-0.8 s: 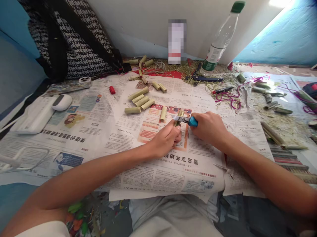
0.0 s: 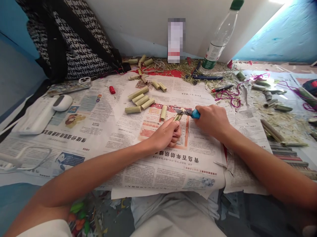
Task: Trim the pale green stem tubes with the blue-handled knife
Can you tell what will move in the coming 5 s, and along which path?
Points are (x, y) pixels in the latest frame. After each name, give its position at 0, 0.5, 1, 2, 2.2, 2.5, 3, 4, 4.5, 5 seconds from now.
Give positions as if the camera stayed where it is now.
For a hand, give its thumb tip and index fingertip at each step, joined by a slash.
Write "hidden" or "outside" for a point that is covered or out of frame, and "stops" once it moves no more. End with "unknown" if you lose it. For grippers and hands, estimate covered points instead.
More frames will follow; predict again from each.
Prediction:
blue-handled utility knife: (195, 114) (197, 113) (189, 127) (206, 106) (203, 110) (198, 117) (202, 111) (214, 102) (217, 99) (206, 111)
pale green stem tube: (177, 118) (177, 117) (179, 116) (185, 127) (176, 115) (174, 112) (178, 116) (170, 67) (178, 89) (171, 89)
left hand: (180, 124)/(174, 133) (180, 123)/(173, 133) (178, 130)/(174, 137) (186, 133)/(181, 138) (180, 124)/(175, 131) (178, 119)/(172, 126) (181, 126)/(174, 133) (167, 69)/(169, 88) (177, 90)/(178, 98) (172, 89)/(172, 100)
right hand: (197, 119)/(196, 119) (201, 116)/(201, 116) (193, 130)/(191, 129) (208, 112)/(208, 114) (207, 114)/(205, 116) (197, 121)/(198, 123) (206, 115)/(206, 116) (212, 106)/(218, 108) (205, 105)/(217, 110) (196, 105)/(200, 110)

